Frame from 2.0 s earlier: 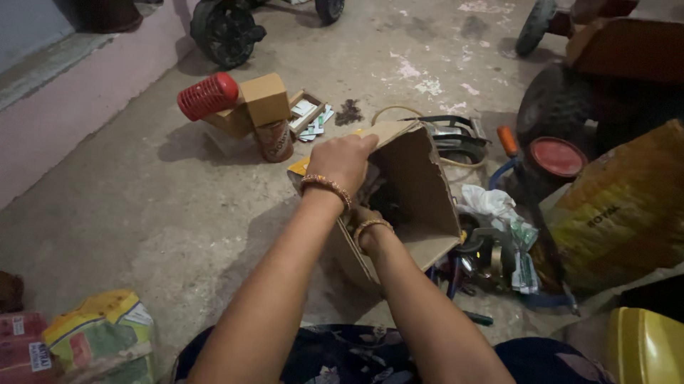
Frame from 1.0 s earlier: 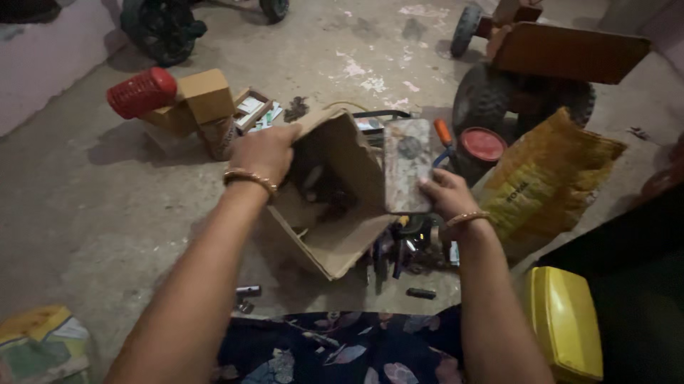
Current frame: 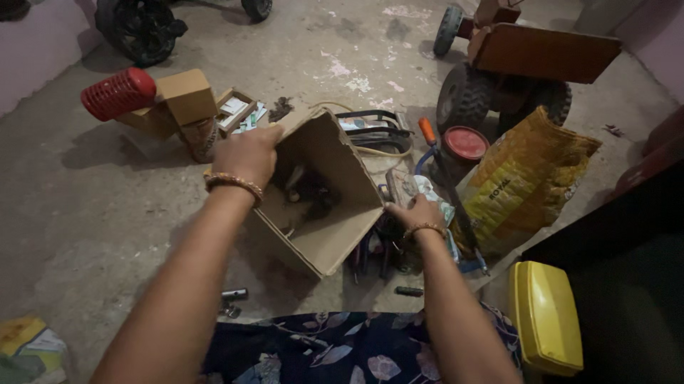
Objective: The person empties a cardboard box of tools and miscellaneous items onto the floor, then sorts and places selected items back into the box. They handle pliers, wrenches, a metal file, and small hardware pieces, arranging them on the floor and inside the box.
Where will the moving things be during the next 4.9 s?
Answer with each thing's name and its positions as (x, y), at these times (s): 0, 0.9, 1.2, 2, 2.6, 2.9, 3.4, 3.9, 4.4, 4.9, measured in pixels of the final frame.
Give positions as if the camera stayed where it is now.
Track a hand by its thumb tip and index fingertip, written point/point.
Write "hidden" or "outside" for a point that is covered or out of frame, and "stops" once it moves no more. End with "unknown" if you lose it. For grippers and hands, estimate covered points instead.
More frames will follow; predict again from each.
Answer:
large open cardboard box: (305, 192) (285, 171) (260, 155) stops
hinged metal tin: (402, 190) (400, 191) (399, 187) (357, 190) (386, 196) (394, 191) (392, 190) (433, 163) (438, 140) (457, 144)
bunch of small wrenches: hidden hidden hidden hidden (372, 206) (364, 211) (353, 219) (375, 203) (391, 192) (388, 191)
left hand: (267, 144)/(277, 139) (303, 171)/(297, 135) (291, 193)/(289, 191) (347, 182)/(363, 190) (344, 196)/(356, 198) (357, 191)/(382, 194) (355, 211)/(366, 211) (376, 198)/(377, 198) (388, 211)/(380, 197) (385, 216)/(380, 193)
right hand: (389, 209)/(414, 202) (391, 209)/(412, 199) (393, 206)/(414, 197) (369, 210)/(369, 200) (421, 179)/(412, 180) (418, 190)/(403, 177) (426, 188)/(413, 179) (457, 172)/(453, 156) (470, 165)/(472, 145) (482, 166)/(486, 147)

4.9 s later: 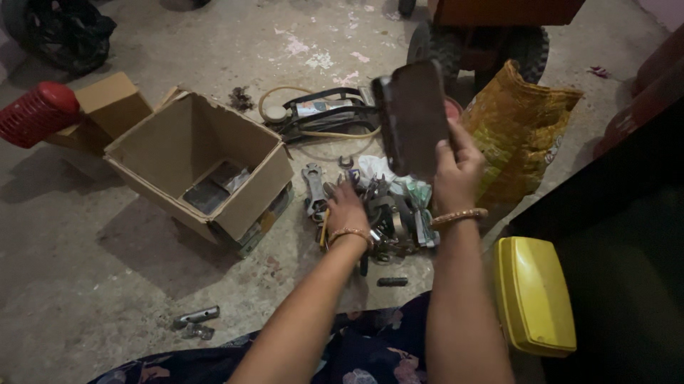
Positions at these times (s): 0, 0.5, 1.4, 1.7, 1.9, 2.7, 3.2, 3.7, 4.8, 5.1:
hinged metal tin: (411, 119) (400, 139) (384, 133) (372, 140) (365, 141) (385, 142) (420, 128) (367, 162) (271, 289) (271, 298)
bunch of small wrenches: (353, 179) (351, 183) (353, 182) (351, 182) (350, 181) (345, 180) (352, 187) hidden (324, 217) (324, 217)
left hand: (354, 208)/(345, 183) (354, 213)/(337, 190) (350, 180)/(340, 171) (354, 169)/(340, 171) (352, 166)/(340, 165) (355, 181)/(352, 189) (362, 197)/(363, 205) (287, 180)/(316, 188) (231, 263)/(229, 258) (222, 251)/(215, 242)
right hand: (442, 140)/(445, 118) (434, 148)/(431, 126) (423, 147)/(422, 123) (410, 152)/(408, 130) (403, 153)/(397, 132) (424, 147)/(423, 125) (449, 145)/(450, 121) (414, 156)/(410, 135) (302, 258)/(305, 250) (292, 204)/(289, 180)

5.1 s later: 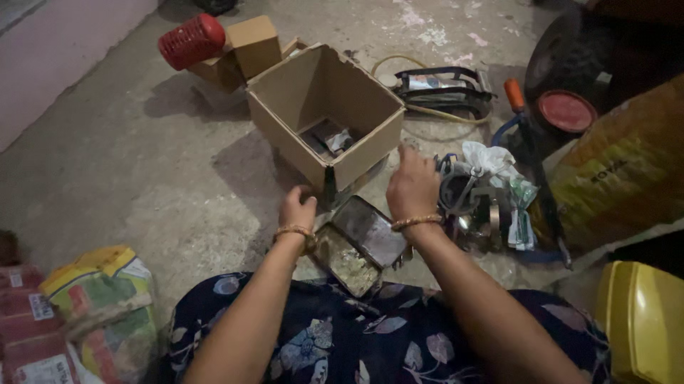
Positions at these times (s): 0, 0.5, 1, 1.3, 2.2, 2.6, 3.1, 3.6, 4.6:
large open cardboard box: (325, 117) (321, 120) (350, 130) (362, 133) (348, 126) (343, 128) (344, 134) stops
stained plastic packet: hidden hidden hidden hidden hidden hidden (443, 105) (481, 156) (456, 146)
left hand: (313, 197)/(306, 188) (314, 146)/(282, 121) (320, 148)/(270, 107) (334, 160)/(284, 120) stops
right hand: (400, 168)/(402, 144) (333, 177)/(337, 153) (377, 215)/(378, 204) (381, 197)/(389, 195) (345, 154)/(340, 130) (351, 135)/(355, 129) (492, 103)/(495, 93) (508, 169)/(516, 156) (356, 158)/(352, 141)

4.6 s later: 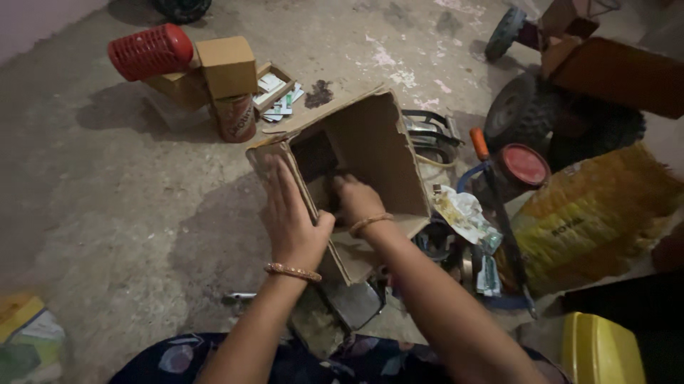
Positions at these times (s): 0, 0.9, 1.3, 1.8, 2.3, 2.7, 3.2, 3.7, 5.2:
small dark metal piece: hidden (464, 211) (459, 207) (451, 202) stops
small metal hardware piece: hidden hidden hidden hidden hidden hidden (364, 189) (489, 204) (462, 197)
left hand: (322, 211)/(277, 159) (323, 212)/(277, 161) (325, 214)/(280, 162) (328, 217)/(290, 163) (325, 216)/(285, 165) (325, 215)/(284, 165) (321, 209)/(282, 162) (310, 201)/(266, 151) (322, 214)/(284, 161)
right hand: (339, 203)/(336, 183) (460, 217)/(473, 206) (399, 194)/(404, 184) (351, 209)/(343, 183) (348, 209)/(342, 191) (346, 197)/(346, 194) (356, 199)/(356, 186) (476, 209)/(476, 192) (329, 231)/(330, 221)

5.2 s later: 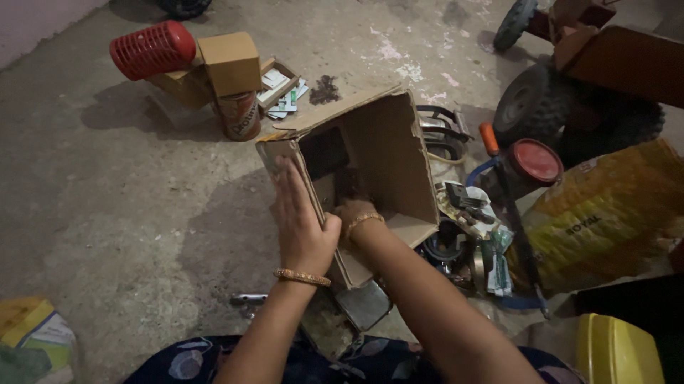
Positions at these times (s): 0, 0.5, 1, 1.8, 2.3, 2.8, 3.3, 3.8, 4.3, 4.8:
flat rusty metal plate: hidden hidden hidden hidden hidden hidden hidden hidden (428, 178) (465, 215)
right hand: (333, 229)/(334, 219) (338, 245)/(336, 231) (342, 239)/(337, 229) (476, 204)/(477, 193) (474, 219)/(480, 213) (353, 196)/(351, 175) (353, 202)/(344, 164) (360, 190)/(354, 184) (455, 180)/(465, 172) (485, 221)/(491, 219)

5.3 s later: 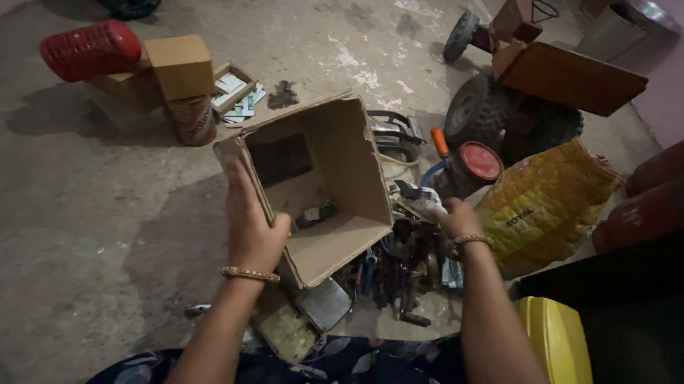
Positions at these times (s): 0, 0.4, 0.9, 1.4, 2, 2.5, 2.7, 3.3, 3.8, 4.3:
flat rusty metal plate: (425, 211) (417, 207) (411, 200) (409, 198) (412, 203) (406, 213) (405, 214) (407, 215) (409, 211) (413, 203)
right hand: (427, 209)/(444, 204) (411, 219)/(427, 207) (402, 209)/(416, 211) (404, 206)/(414, 208) (406, 224)/(428, 192) (414, 215)/(421, 206) (416, 211)/(422, 201) (420, 214)/(427, 209) (378, 182)/(380, 171) (294, 168)/(290, 155)

